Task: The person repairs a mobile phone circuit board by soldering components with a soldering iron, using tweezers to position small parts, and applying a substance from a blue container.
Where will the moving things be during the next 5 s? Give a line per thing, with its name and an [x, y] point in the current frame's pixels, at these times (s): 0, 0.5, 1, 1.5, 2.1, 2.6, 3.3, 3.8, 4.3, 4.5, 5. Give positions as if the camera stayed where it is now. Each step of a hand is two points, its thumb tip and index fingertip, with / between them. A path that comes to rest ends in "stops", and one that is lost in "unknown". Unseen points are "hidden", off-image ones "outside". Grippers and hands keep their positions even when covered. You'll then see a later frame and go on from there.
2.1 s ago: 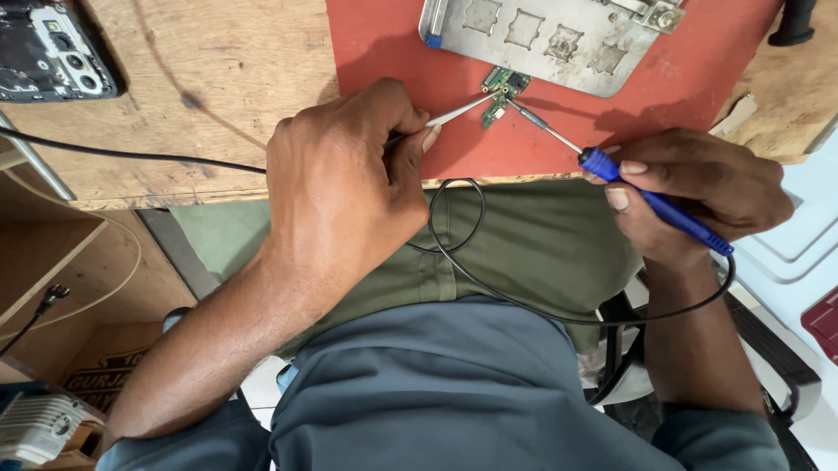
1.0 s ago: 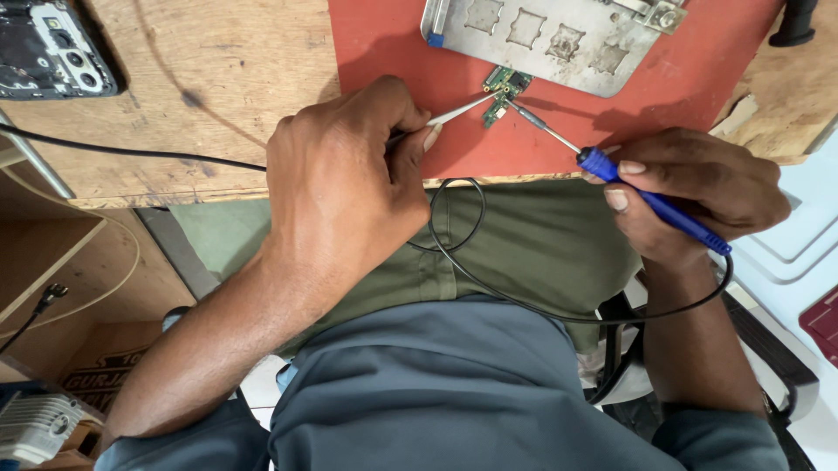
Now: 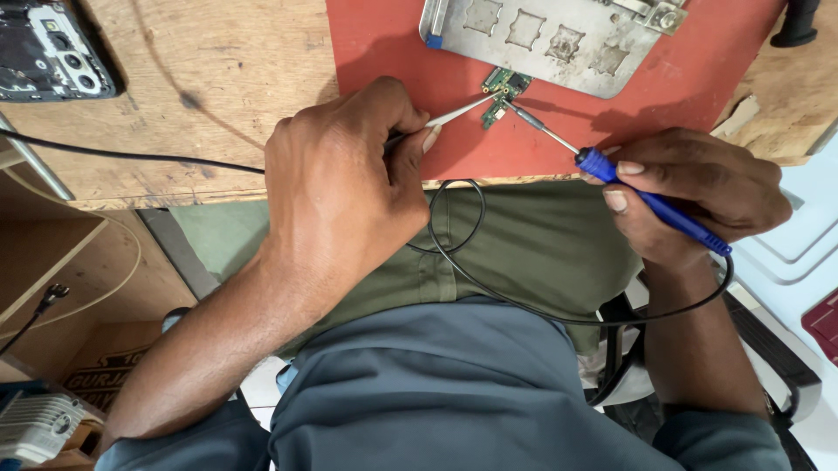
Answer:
right hand: [607, 179]/[626, 169] [608, 177]/[628, 164] [606, 179]/[626, 167] [598, 179]/[620, 175] [630, 183]/[667, 157] [605, 182]/[629, 173] [594, 183]/[617, 173] [593, 183]/[614, 175] [594, 184]/[617, 174] [595, 182]/[618, 172] [598, 187]/[624, 176]

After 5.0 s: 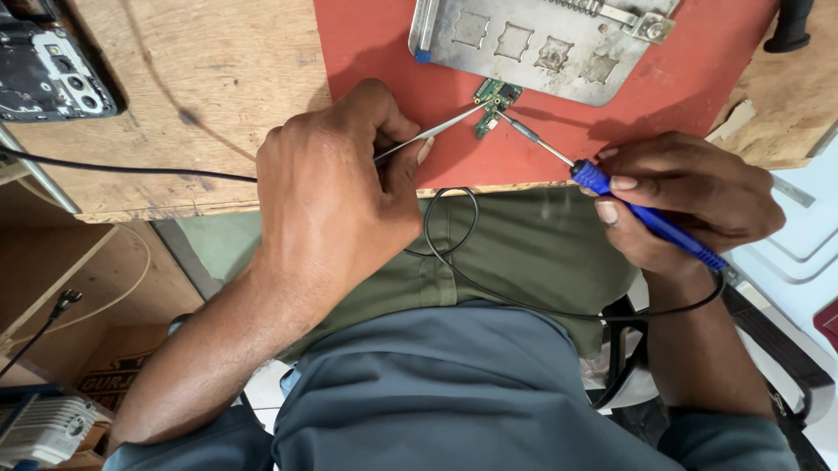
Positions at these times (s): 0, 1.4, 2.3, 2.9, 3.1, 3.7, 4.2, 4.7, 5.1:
blue soldering iron: [610, 190] [642, 184] hidden hidden hidden hidden hidden hidden hidden
silver tweezers: [423, 136] [426, 137] [228, 279] [237, 237] [239, 239] [224, 241] [241, 226] [250, 209] [326, 217]
metal circuit board holder: [540, 34] [540, 34] [540, 34] [540, 34] [540, 34] [540, 34] [540, 34] [540, 34] [582, 5]
left hand: [416, 144]/[397, 142] [417, 151]/[397, 143] [218, 289]/[217, 279] [242, 251]/[238, 225] [244, 253]/[237, 222] [234, 257]/[223, 220] [245, 249]/[240, 211] [245, 225]/[243, 192] [331, 222]/[335, 198]
right hand: [596, 190]/[622, 179] [637, 192]/[664, 173] unknown

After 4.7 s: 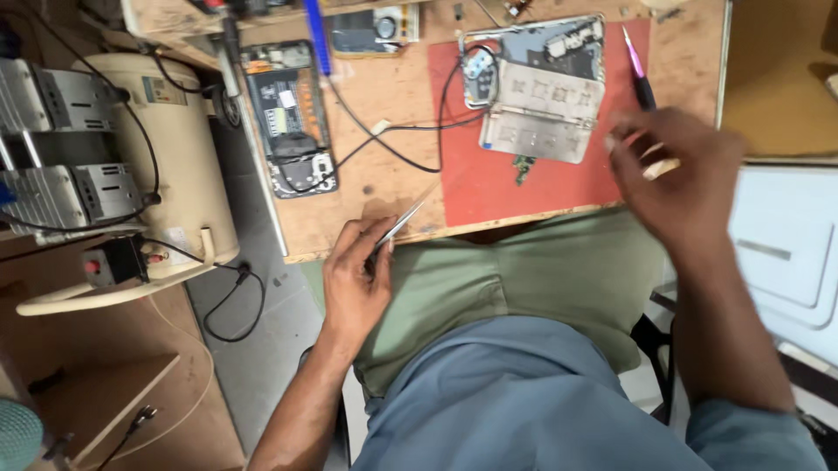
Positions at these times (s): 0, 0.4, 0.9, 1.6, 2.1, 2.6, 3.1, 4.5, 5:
silver tweezers: [392, 232] [492, 231] [527, 238] [515, 219] [515, 206] [514, 210] [518, 204] [525, 186] [530, 166]
small green circuit board: [522, 166] [522, 166] [522, 166] [522, 166] [522, 166] [534, 177] [533, 173] [689, 66] [698, 63]
metal circuit board holder: [542, 113] [545, 117] [577, 125] [623, 155] [668, 118] stops
left hand: [386, 243]/[390, 220] [435, 237]/[440, 220] [456, 243]/[464, 225] [457, 248]/[455, 190] [449, 267]/[459, 204] [447, 269]/[459, 200] [451, 267]/[462, 199] [443, 254]/[465, 196] [459, 228]/[462, 189]
right hand: [619, 143]/[616, 122] [586, 149]/[592, 127] [606, 135]/[613, 140] [626, 178]/[632, 179] [589, 172]/[583, 161] [551, 187]/[533, 162] [542, 189]/[546, 161] [714, 81]/[745, 57] [714, 78]/[724, 67]

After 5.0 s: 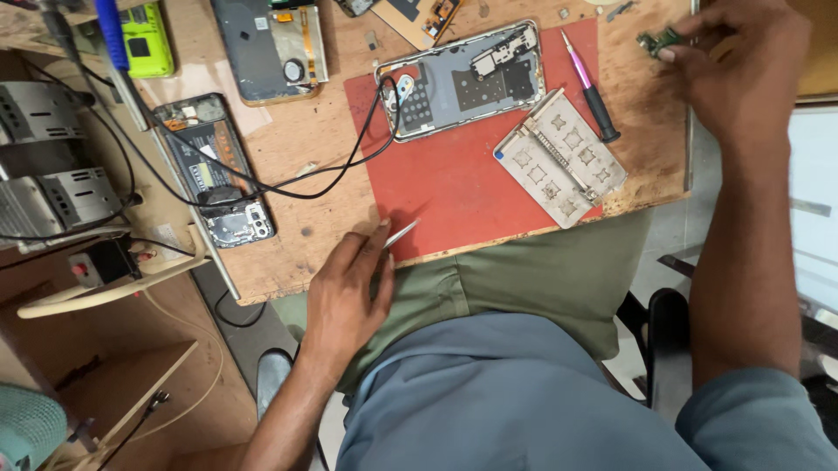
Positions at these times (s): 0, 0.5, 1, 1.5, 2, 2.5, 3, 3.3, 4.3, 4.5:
silver tweezers: [392, 241] [375, 201] [341, 216] [351, 217] [342, 258] stops
small green circuit board: [663, 42] [537, 395] [488, 276] [436, 219] [443, 210] [478, 237] [603, 433] [546, 367] [453, 205] [452, 204]
metal circuit board holder: [560, 158] [560, 158] [560, 158] [560, 158] [560, 158] [559, 178] [551, 182] [619, 166] [648, 81] [648, 81]
left hand: [388, 261]/[385, 220] [368, 221]/[366, 193] [367, 222]/[362, 197] [415, 235]/[407, 194] [444, 223]/[443, 196] [476, 242]/[466, 233] [579, 433]/[603, 392] [541, 361]/[551, 325] [457, 217]/[454, 190] [435, 234]/[433, 205]
right hand: [685, 57]/[695, 44] [579, 382]/[575, 349] [515, 275]/[494, 261] [450, 213]/[444, 205] [499, 193]/[506, 182] [574, 185]/[596, 166] [559, 197]/[569, 191] [629, 187]/[635, 176] unknown

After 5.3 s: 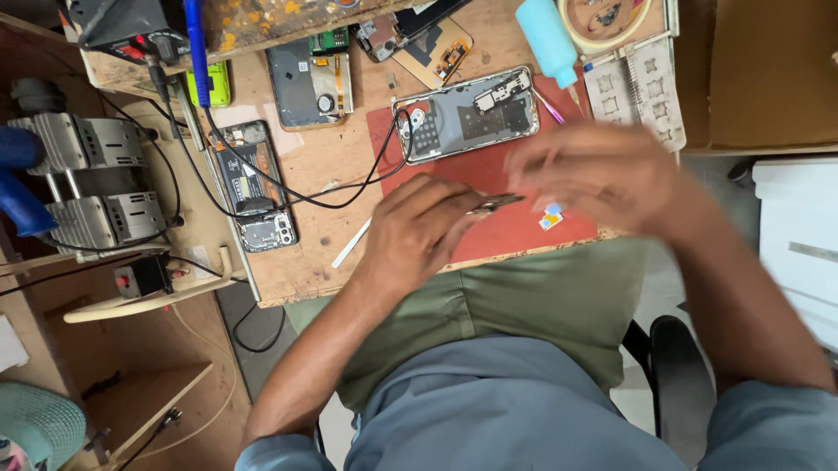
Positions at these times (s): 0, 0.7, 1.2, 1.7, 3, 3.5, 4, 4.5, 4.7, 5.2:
phone motherboard: [495, 204] [447, 223] [448, 228] [445, 235] [462, 247] [473, 240] [475, 222] [483, 216] [552, 130] outside
light blue squeeze bottle: [546, 39] [577, 16] hidden hidden hidden hidden hidden hidden hidden hidden
left hand: [480, 216]/[481, 193] [435, 242]/[411, 254] [437, 251]/[417, 257] [436, 258]/[416, 275] [436, 280]/[436, 271] [470, 256]/[443, 222] [465, 232]/[449, 190] [464, 236]/[453, 186] [423, 241]/[423, 206] [414, 277]/[419, 258]
right hand: [541, 186]/[529, 168] [593, 44]/outside unknown

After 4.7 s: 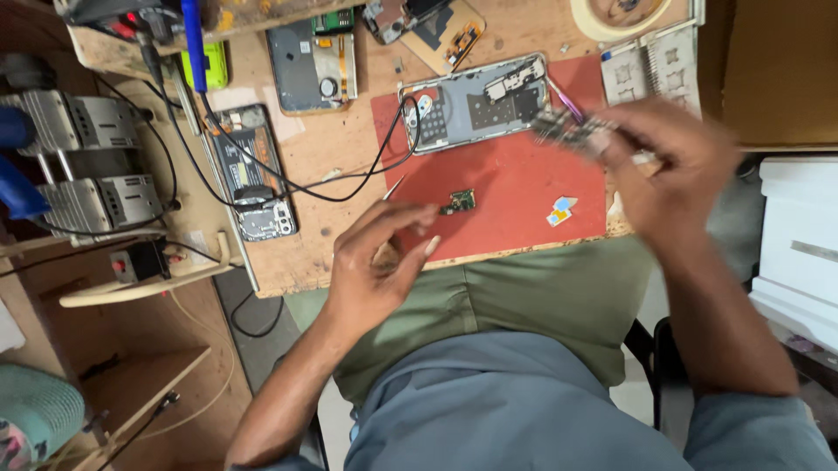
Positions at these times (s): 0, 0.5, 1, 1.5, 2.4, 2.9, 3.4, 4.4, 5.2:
phone motherboard: [572, 132] outside outside outside outside outside outside hidden hidden
left hand: [431, 243]/[431, 208] [419, 279]/[426, 260] [410, 277]/[414, 263] [412, 281]/[415, 267] [413, 282]/[417, 270] [412, 284]/[417, 269] [409, 279]/[416, 264] [464, 210]/[457, 185] [467, 221]/[460, 189]
right hand: [603, 139]/[602, 116] outside outside outside unknown

